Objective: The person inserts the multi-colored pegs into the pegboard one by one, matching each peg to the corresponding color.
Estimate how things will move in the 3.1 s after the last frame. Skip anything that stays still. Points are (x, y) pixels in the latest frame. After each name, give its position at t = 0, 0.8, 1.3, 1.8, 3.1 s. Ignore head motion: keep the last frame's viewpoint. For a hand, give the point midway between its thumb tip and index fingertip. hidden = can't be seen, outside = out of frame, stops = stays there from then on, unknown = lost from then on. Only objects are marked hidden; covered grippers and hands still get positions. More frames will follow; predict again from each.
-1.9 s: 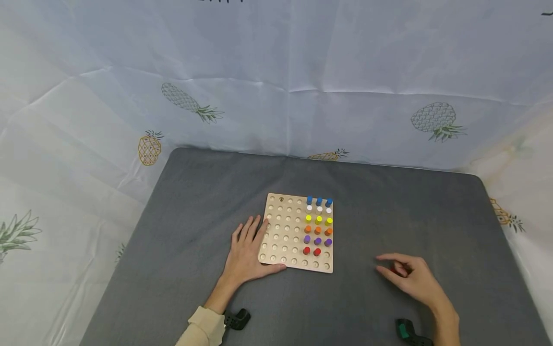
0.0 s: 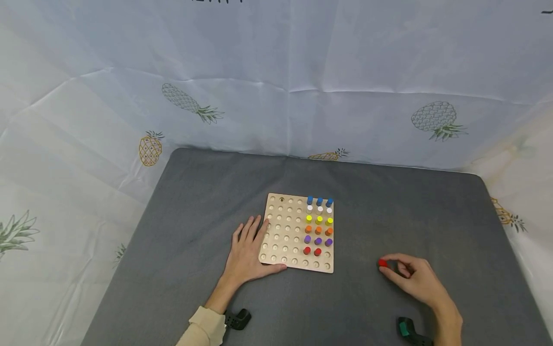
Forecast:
red wooden peg: (382, 263) (366, 256) (348, 254) (332, 254) hidden
right hand: (383, 270) (366, 262) (348, 259) (332, 260) unknown

